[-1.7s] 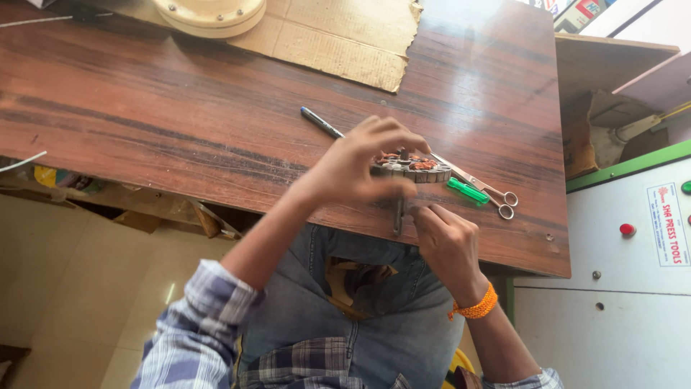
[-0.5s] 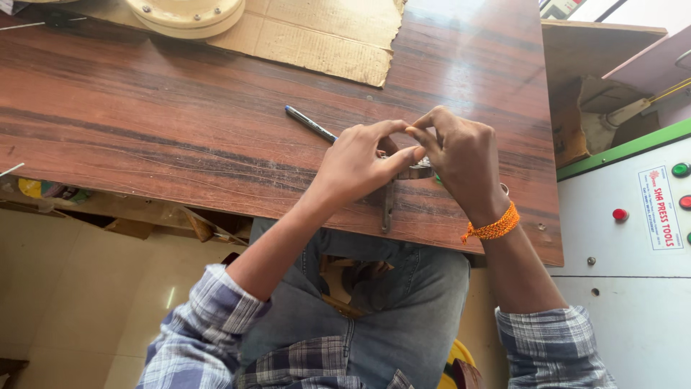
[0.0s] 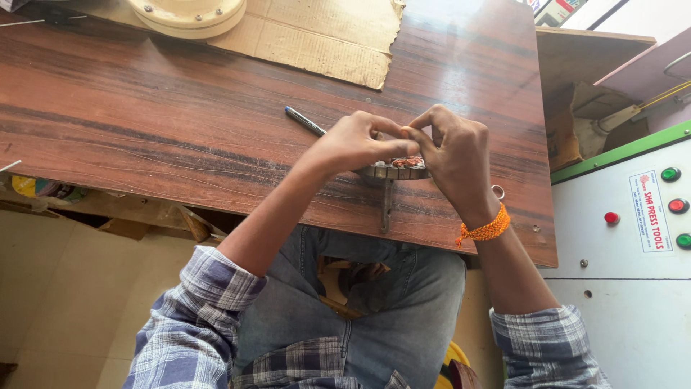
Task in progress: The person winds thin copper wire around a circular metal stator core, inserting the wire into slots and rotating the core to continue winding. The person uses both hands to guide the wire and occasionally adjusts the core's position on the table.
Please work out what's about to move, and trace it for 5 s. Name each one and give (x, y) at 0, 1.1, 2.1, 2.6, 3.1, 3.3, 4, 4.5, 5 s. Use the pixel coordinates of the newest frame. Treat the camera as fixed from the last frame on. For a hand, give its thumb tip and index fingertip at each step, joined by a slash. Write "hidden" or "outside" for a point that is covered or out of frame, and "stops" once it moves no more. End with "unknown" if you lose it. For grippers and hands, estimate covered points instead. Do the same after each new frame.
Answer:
thin copper wire: (405, 131) (400, 170) (408, 163) (389, 191) (438, 196) (443, 190) (409, 139) (406, 164) (388, 187)
left hand: (413, 152)/(406, 140) (391, 160)/(402, 149) (392, 159)/(403, 151) (391, 157)/(390, 156) (407, 187)/(415, 154) (397, 186)/(413, 155) (416, 152)/(407, 123) (393, 156)/(405, 149) (388, 159)/(403, 153)
right hand: (406, 126)/(414, 125) (407, 178)/(408, 171) (413, 166)/(413, 165) (394, 208)/(391, 203) (448, 200)/(447, 196) (452, 191)/(456, 188) (410, 136)/(419, 135) (414, 169)/(414, 165) (396, 210)/(390, 207)

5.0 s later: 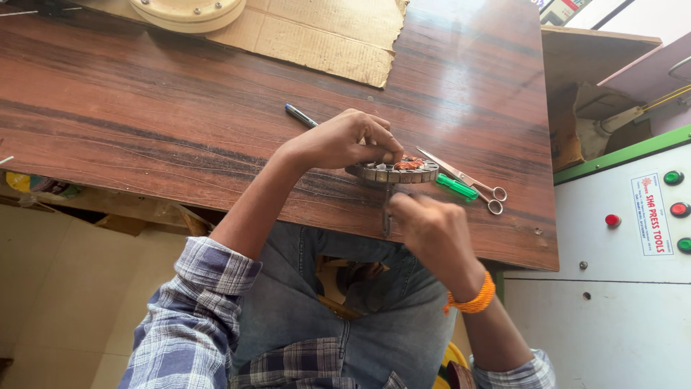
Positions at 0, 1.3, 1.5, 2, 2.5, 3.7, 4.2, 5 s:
thin copper wire: (389, 188) (425, 179) (424, 184) (412, 143) (407, 163) (437, 189) (419, 145) (408, 162)
left hand: (390, 159)/(405, 154) (398, 188)/(410, 159) (397, 186)/(409, 159) (415, 161)/(406, 144) (399, 154)/(407, 149) (403, 186)/(416, 158) (392, 188)/(404, 156) (390, 155)/(404, 150)
right hand: (397, 212)/(391, 209) (426, 174)/(437, 174) (425, 182)/(436, 182) (412, 139)/(426, 141) (416, 167)/(416, 167) (441, 189)/(446, 186) (421, 142)/(426, 142) (417, 164)/(416, 163)

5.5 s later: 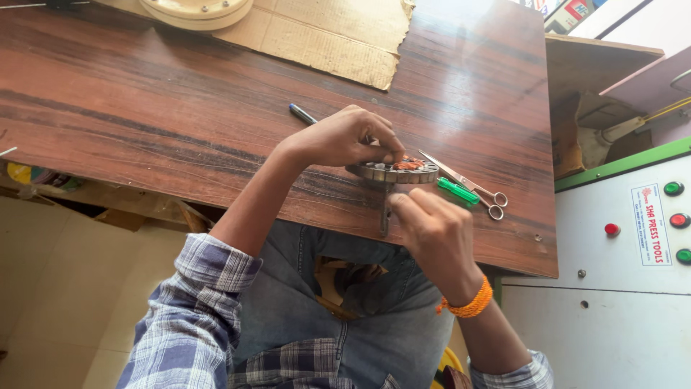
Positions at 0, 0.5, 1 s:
circular metal stator core with shaft: (393, 172) (411, 177) (411, 171)
thin copper wire: (388, 191) (403, 211) (448, 189)
left hand: (392, 163)/(403, 155) (412, 192)/(428, 157) (401, 188)/(413, 164)
right hand: (395, 209)/(393, 203) (411, 222)/(408, 219) (455, 192)/(457, 192)

